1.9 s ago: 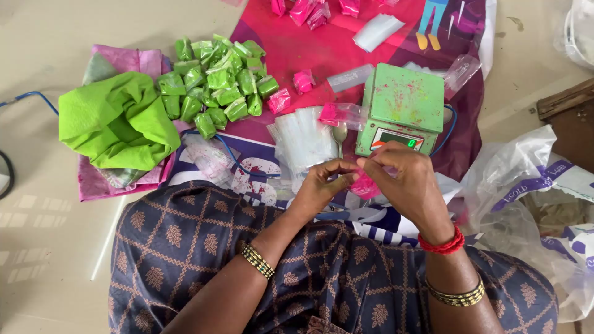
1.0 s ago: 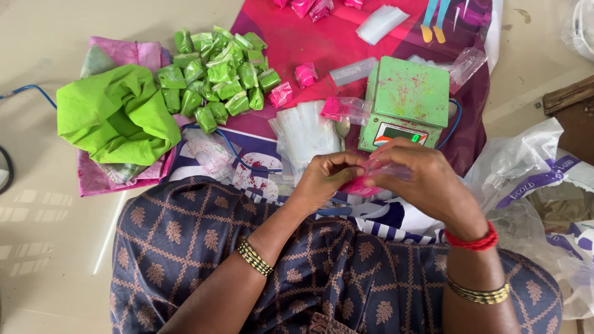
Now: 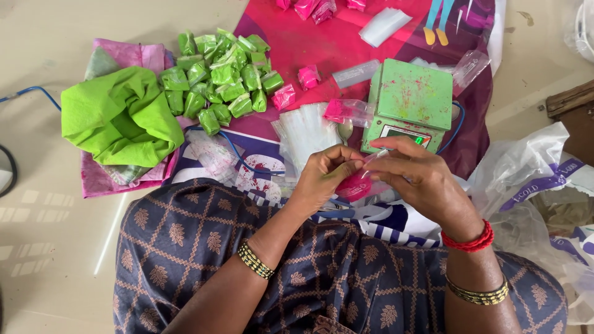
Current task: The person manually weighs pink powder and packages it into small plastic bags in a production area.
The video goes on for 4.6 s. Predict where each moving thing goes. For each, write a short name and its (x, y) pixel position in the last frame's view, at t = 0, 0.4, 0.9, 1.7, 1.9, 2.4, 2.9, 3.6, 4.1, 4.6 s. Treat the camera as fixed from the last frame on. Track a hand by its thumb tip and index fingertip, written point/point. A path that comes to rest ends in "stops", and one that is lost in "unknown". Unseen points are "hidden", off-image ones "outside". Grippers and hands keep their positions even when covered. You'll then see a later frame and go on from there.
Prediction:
small clear bag of pink powder: (363, 182) (363, 183) (365, 179) (363, 172) (363, 171) (364, 171) (364, 169) (372, 169) (379, 177) (397, 198)
left hand: (358, 164)/(362, 162) (358, 163)/(361, 162) (355, 161)/(358, 160) (351, 158)/(354, 155) (349, 157)/(352, 155) (349, 157)/(352, 155) (346, 157)/(349, 155) (358, 165)/(355, 160) (368, 183)/(367, 173) (389, 196)/(391, 189)
right hand: (377, 177)/(371, 165) (379, 178)/(373, 154) (384, 173)/(397, 152) (386, 173)/(400, 155) (392, 168)/(408, 148) (394, 173)/(405, 157) (396, 170)/(408, 151) (391, 170)/(389, 160) (381, 174)/(378, 165) (414, 191)/(412, 183)

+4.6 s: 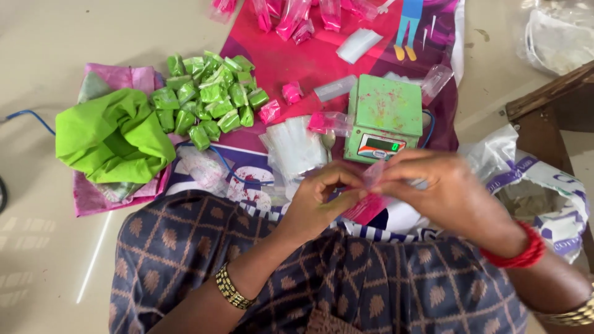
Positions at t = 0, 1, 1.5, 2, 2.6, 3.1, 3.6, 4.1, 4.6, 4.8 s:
small clear bag of pink powder: (368, 198) (411, 250) (402, 268) (396, 273) (403, 281) (413, 276) (416, 278) (411, 265) (412, 272) (412, 275)
left hand: (361, 197)/(362, 190) (391, 230)/(391, 226) (390, 255)/(396, 251) (388, 266)/(392, 259) (389, 274)/(389, 264) (392, 287)/(391, 268) (404, 268)/(408, 261) (397, 261)/(401, 256) (399, 267)/(404, 261) (410, 268)/(417, 259)
right hand: (380, 190)/(379, 183) (451, 263)/(464, 235) (423, 267)/(423, 251) (441, 261)/(428, 246) (444, 275)/(409, 264) (465, 257)/(433, 253) (464, 264)/(430, 258) (459, 253)/(438, 239) (439, 264)/(436, 252) (439, 268)/(436, 256)

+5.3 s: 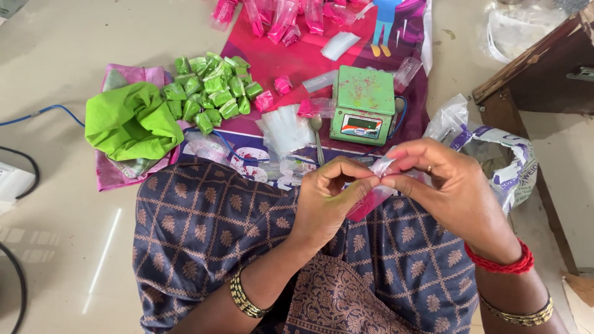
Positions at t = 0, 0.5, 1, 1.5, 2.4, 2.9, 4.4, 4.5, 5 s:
small clear bag of pink powder: (373, 195) (372, 197) (367, 191) (367, 186) (372, 190) (360, 193) (343, 164) stops
left hand: (373, 183)/(372, 179) (374, 184)/(364, 165) (358, 208)/(359, 184) (342, 202)/(340, 183) (355, 212)/(349, 206) (360, 191)/(362, 180) (338, 159)/(343, 155) (338, 160)/(342, 156) (338, 163)/(339, 161)
right hand: (391, 181)/(389, 164) (383, 180)/(377, 167) (392, 169)/(385, 164) (397, 164)/(390, 161) (378, 166)/(373, 162) (367, 166)/(359, 164) (348, 177)/(357, 161) (347, 178)/(358, 161) (348, 174)/(354, 167)

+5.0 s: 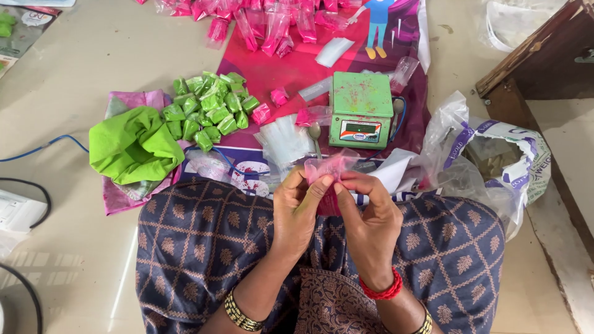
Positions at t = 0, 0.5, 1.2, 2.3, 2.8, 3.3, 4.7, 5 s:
small clear bag of pink powder: (329, 183) (331, 183) (329, 209) (333, 212) (332, 190) (332, 195) (349, 217) (341, 234)
left hand: (326, 179)/(328, 177) (325, 178)/(329, 178) (328, 191)/(330, 188) (331, 195)/(331, 196) (323, 181)/(326, 176) (328, 182)/(330, 182) (332, 200)/(327, 203) (322, 216)/(319, 219)
right hand: (338, 190)/(343, 183) (340, 188)/(352, 172) (354, 207)/(368, 178) (359, 190)/(361, 181) (337, 207)/(351, 183) (339, 203)/(343, 196) (351, 258)/(357, 252) (343, 271)/(357, 250)

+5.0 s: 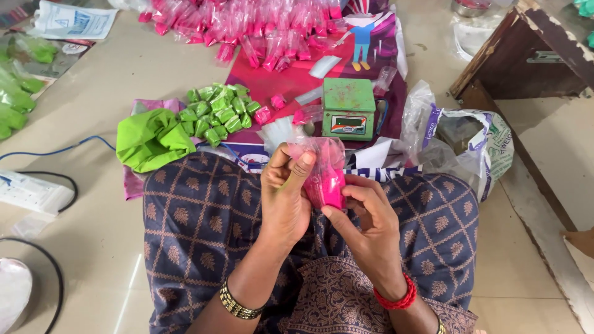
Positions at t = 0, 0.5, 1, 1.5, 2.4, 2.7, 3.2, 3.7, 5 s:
small clear bag of pink powder: (324, 174) (329, 186) (357, 188) (340, 173) (325, 131) (315, 139) (315, 151) (320, 159) (315, 146)
left hand: (308, 156)/(305, 160) (317, 169)/(317, 171) (354, 178)/(354, 175) (336, 166)/(336, 164) (317, 124)/(317, 124) (310, 126)/(312, 125) (316, 136)/(319, 137) (321, 141)/(324, 141) (308, 139)/(309, 140)
right hand: (327, 209)/(338, 191) (329, 219)/(340, 204) (364, 192)/(372, 183) (347, 173)/(353, 165) (333, 128)/(335, 119) (336, 127)/(336, 106) (334, 147)/(333, 134) (337, 144)/(334, 137) (320, 143)/(324, 136)

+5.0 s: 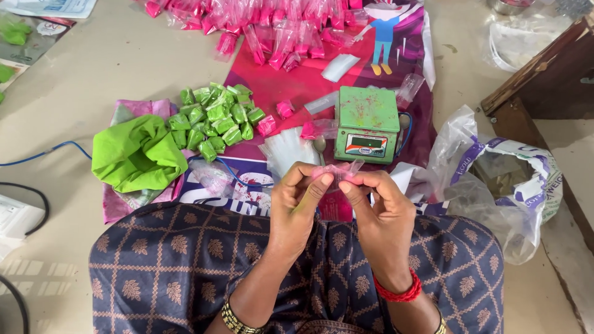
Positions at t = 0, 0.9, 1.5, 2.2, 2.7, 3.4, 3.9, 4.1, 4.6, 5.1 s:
small clear bag of pink powder: (335, 188) (333, 188) (335, 189) (340, 188) (334, 196) (322, 206) (323, 208) (320, 206) (315, 202) (303, 199)
left hand: (327, 178)/(328, 178) (325, 175)/(325, 174) (331, 180)/(330, 180) (335, 183)/(335, 183) (331, 185)/(330, 184) (321, 188)/(322, 185) (321, 187)/(321, 187) (314, 183)/(313, 180) (293, 176)/(294, 174) (285, 171)/(286, 170)
right hand: (343, 187)/(348, 179) (349, 186)/(359, 175) (348, 188)/(358, 172) (350, 185)/(362, 171) (340, 190)/(352, 180) (331, 196)/(333, 176) (346, 196)/(350, 176) (330, 209)/(342, 189) (327, 209)/(335, 190) (316, 213)/(324, 191)

